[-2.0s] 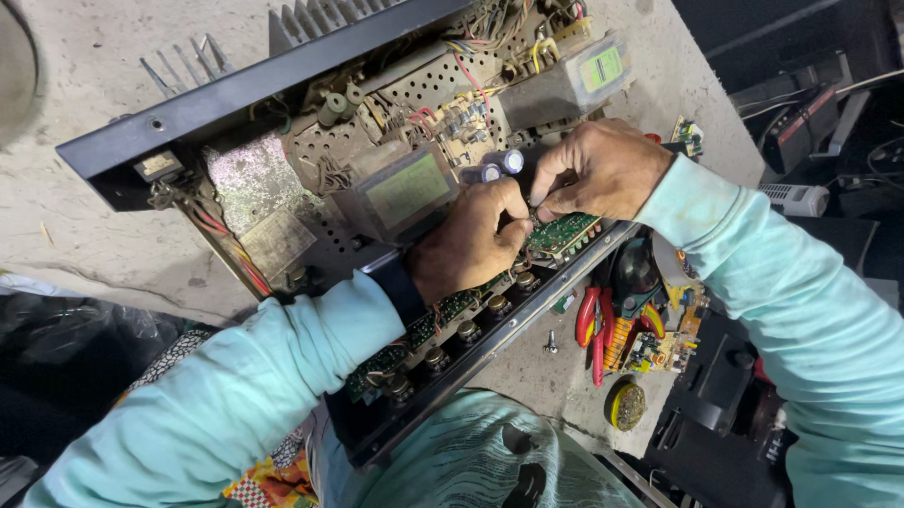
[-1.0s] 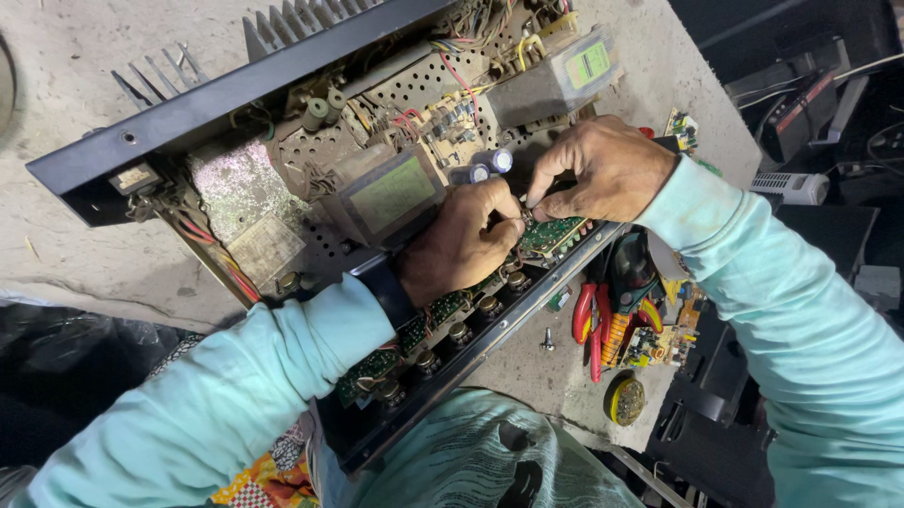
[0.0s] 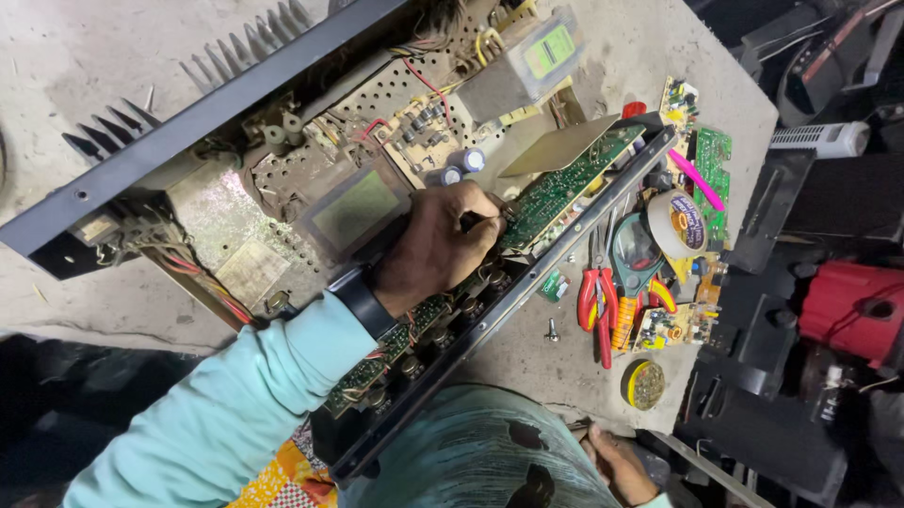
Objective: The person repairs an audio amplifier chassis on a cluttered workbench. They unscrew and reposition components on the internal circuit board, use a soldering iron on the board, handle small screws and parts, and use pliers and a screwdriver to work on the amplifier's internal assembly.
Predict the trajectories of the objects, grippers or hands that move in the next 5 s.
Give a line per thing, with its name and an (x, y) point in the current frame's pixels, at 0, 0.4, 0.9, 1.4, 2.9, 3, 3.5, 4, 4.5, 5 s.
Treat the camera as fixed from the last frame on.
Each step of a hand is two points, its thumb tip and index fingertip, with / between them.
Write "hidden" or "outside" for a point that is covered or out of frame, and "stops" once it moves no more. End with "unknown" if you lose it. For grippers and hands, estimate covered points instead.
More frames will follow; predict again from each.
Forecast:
soldering iron with pale blue handle: hidden (610, 450) (693, 434) (841, 407) (679, 211) (682, 211) (672, 210) (652, 230) (676, 219) (688, 210)
left hand: (497, 225)/(489, 236) (497, 223)/(495, 223) (497, 223)/(496, 222) (505, 218)/(501, 217) (509, 222)/(509, 222) stops
right hand: (593, 412)/(588, 406) (656, 432)/(599, 398) (657, 447)/(623, 434) (839, 426)/(843, 398) (682, 224)/(701, 203) (684, 223)/(703, 199) (677, 219)/(691, 196) (656, 236)/(668, 216) (675, 234)/(693, 209) (687, 228)/(716, 214)

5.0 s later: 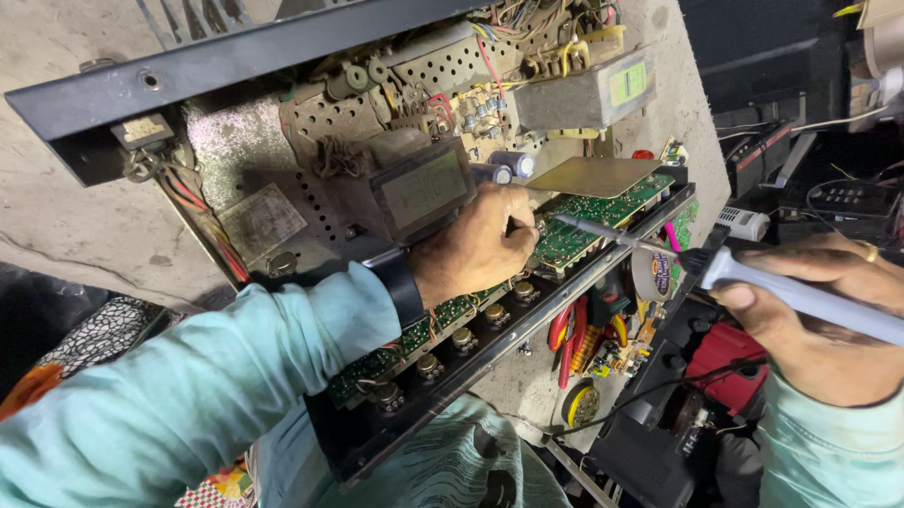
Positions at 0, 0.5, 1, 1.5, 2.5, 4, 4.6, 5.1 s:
soldering iron with pale blue handle: (726, 268) (563, 472) outside (523, 467) hidden (525, 448) stops
left hand: (530, 233)/(530, 233) (521, 232)/(519, 228) (462, 193)/(471, 185) (513, 180)/(527, 176) (491, 214)/(520, 184) (538, 208)/(521, 215) (519, 211)/(506, 205) (499, 196)/(491, 196)

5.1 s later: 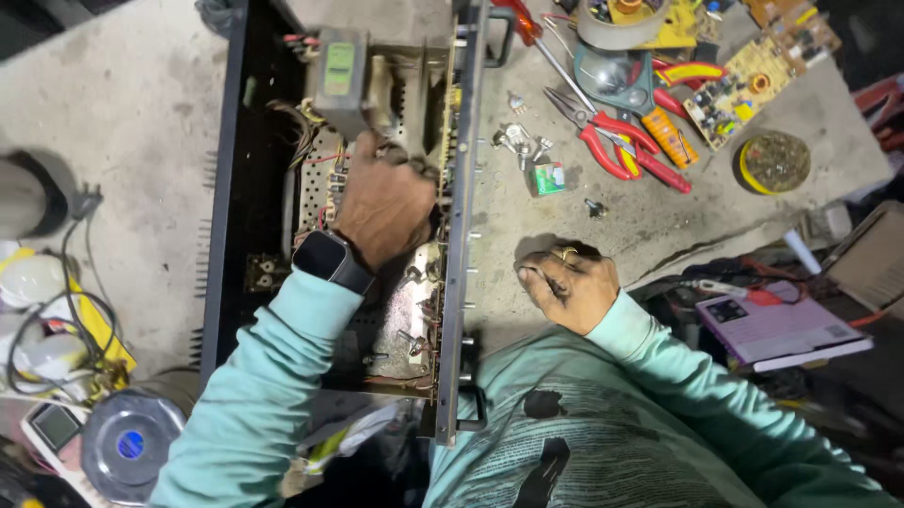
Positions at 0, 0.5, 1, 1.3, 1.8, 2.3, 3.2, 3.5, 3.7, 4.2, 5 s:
left hand: (417, 189)/(414, 196) (388, 226)/(387, 191) (389, 219)/(400, 195) (423, 220)/(422, 181) (385, 213)/(406, 191) (371, 228)/(401, 206) (388, 216)/(399, 208) (405, 193)/(429, 180) (386, 200)/(398, 193) (401, 200)/(415, 155) (414, 217)/(418, 165)
right hand: (526, 274)/(529, 265) (538, 251)/(542, 241) (517, 180)/(521, 176) (524, 183)/(529, 181) (527, 184)/(532, 178) (522, 181)/(527, 173) (517, 181)/(522, 171) stops

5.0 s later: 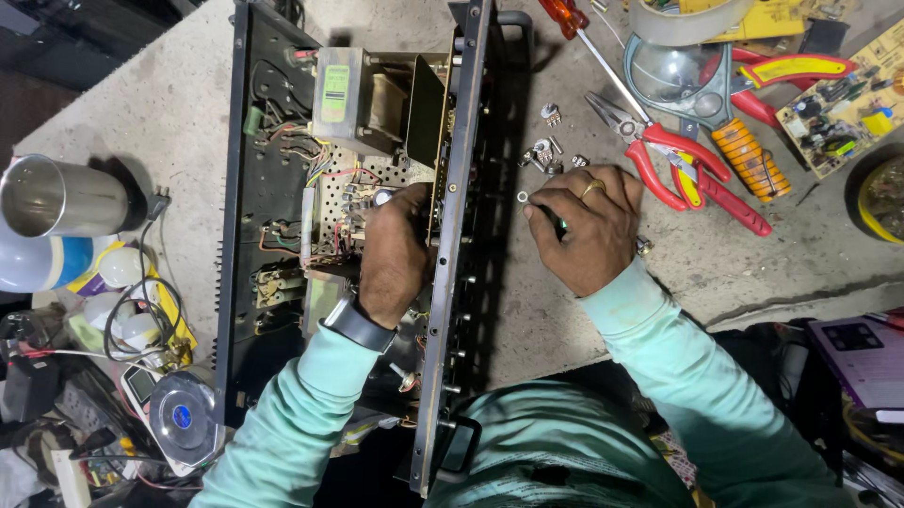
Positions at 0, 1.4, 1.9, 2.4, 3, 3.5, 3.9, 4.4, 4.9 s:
left hand: (425, 237)/(431, 182) (425, 233)/(430, 223) (435, 256)/(429, 244) (432, 250)/(438, 227) (425, 238)/(425, 217) (430, 246)/(450, 212) (425, 249)/(429, 223) (433, 241)/(432, 219) (431, 237)/(434, 219)
right hand: (531, 209)/(536, 202) (525, 213)/(532, 207) (524, 210)/(532, 200) (532, 211)/(536, 188) (591, 265)/(584, 243) (589, 243)/(579, 224) (560, 241)/(542, 216) (490, 215)/(483, 198) (494, 210)/(489, 203)

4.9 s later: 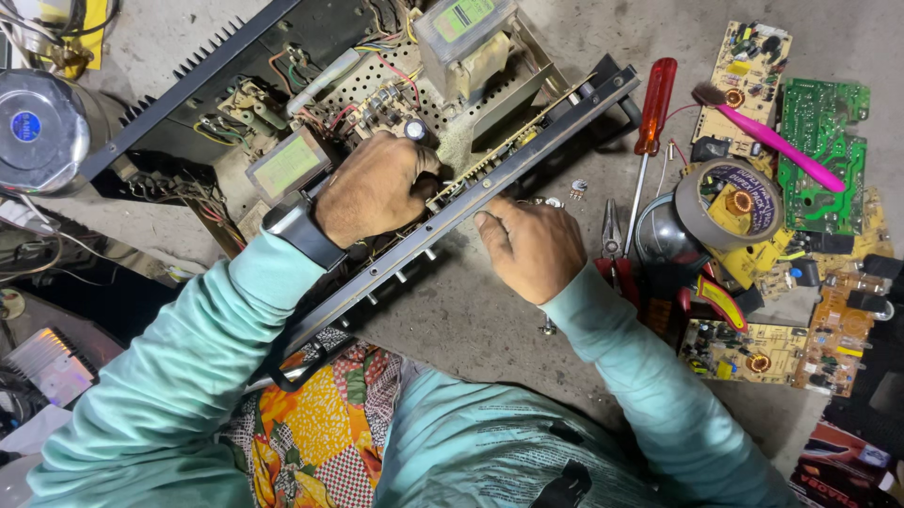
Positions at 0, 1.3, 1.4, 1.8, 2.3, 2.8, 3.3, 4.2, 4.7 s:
small metal potentiometer: hidden (436, 165) (437, 161) (440, 157) (443, 152) (446, 148) (451, 150) hidden hidden
left hand: (421, 191)/(436, 181) (418, 176)/(429, 154) (412, 174)/(428, 159) (424, 160)/(430, 148) (415, 156)/(419, 149) (453, 186)/(450, 177) (438, 190)/(458, 185) (421, 193)/(427, 190) (420, 191)/(420, 185)
right hand: (485, 218)/(485, 208) (435, 321)/(454, 229) (440, 318)/(455, 234) (520, 185)/(531, 146) (453, 154)/(434, 100) (448, 154)/(437, 114) (464, 146)/(458, 129) (441, 166)/(434, 146) (436, 179)/(431, 154)

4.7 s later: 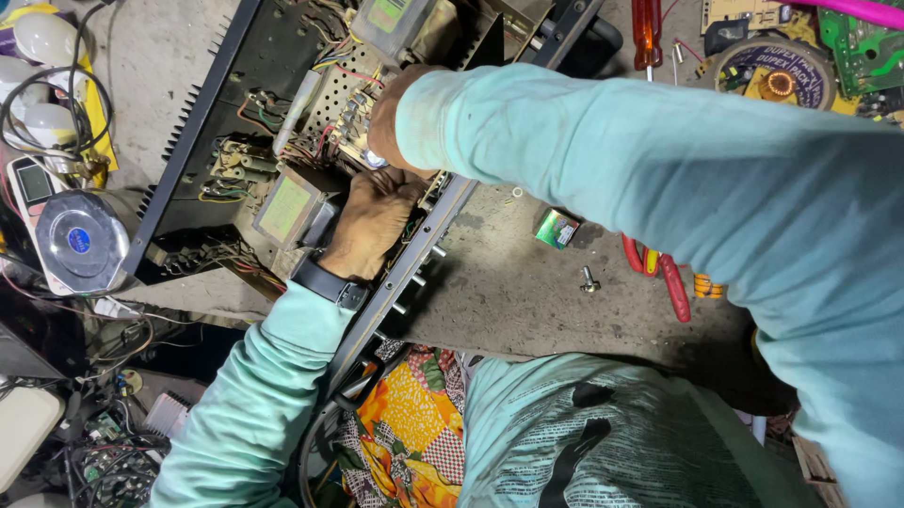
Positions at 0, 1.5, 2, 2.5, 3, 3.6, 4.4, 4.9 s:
right hand: (432, 170)/(420, 145) (436, 152)/(428, 135) (431, 152)/(425, 138) (432, 150)/(425, 139) (433, 143)/(428, 133) (432, 147)/(427, 140) (425, 140)/(422, 137) (414, 150)/(412, 148)

